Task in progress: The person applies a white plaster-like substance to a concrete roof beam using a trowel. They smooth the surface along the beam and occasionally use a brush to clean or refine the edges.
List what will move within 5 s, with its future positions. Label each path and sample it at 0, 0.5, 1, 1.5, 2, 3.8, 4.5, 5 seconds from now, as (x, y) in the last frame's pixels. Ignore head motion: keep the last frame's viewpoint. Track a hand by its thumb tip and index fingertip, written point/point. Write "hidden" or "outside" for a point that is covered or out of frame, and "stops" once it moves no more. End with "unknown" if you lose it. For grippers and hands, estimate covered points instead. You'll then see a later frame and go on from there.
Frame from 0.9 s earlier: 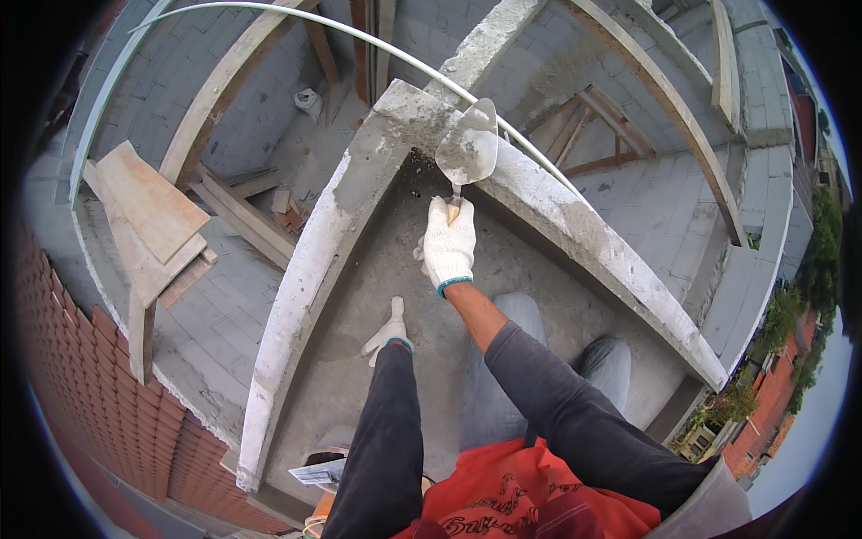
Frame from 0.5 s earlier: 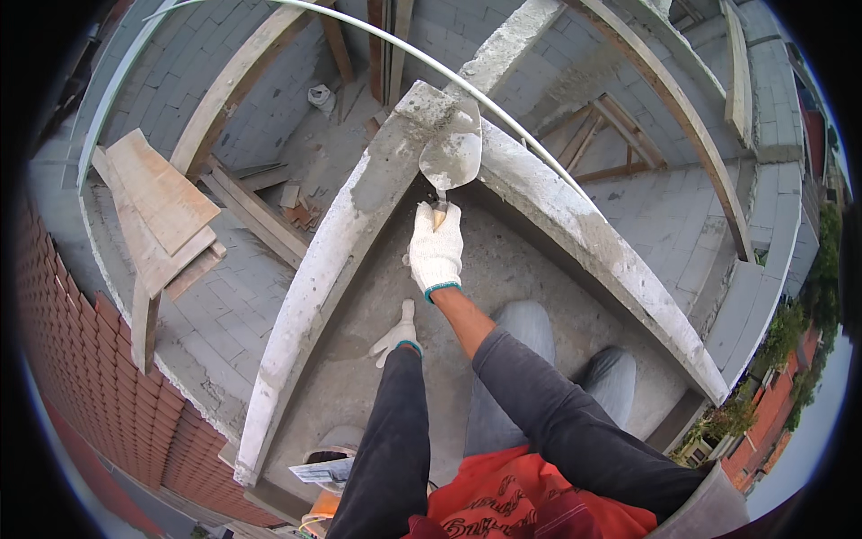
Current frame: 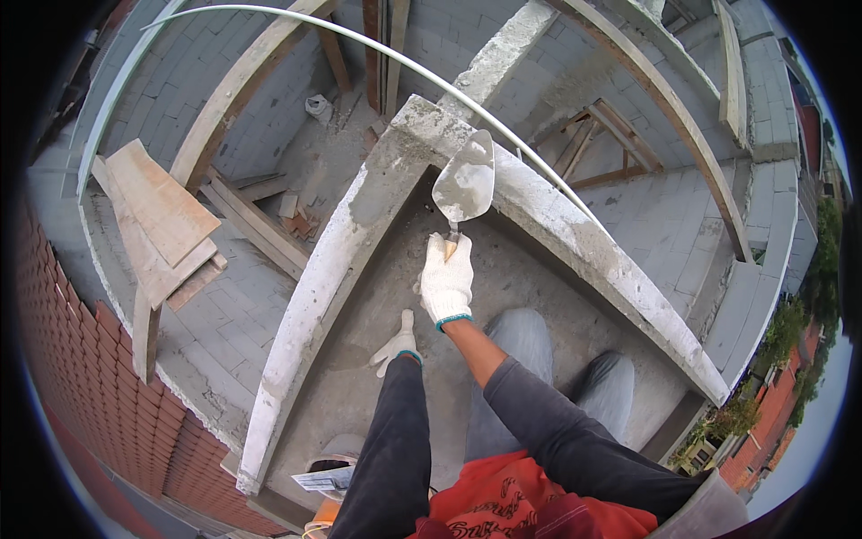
metal trowel with wooden handle: (463, 190) (365, 201) (593, 351) (629, 375) (646, 383) (664, 378) (654, 382) (656, 388)
left hand: (410, 310)/(367, 366) (397, 310)/(374, 356) (385, 301)/(389, 337) (428, 320)/(402, 322) (615, 330)/(630, 286) (505, 337)/(466, 308) (651, 340)/(662, 300) (639, 303)/(634, 263)
right hand: (427, 235)/(439, 235) (394, 256)/(405, 250) (585, 398)/(592, 386) (614, 409)/(613, 404) (624, 412)/(622, 404) (639, 395)/(633, 393) (629, 401)/(625, 397) (628, 404)/(626, 402)

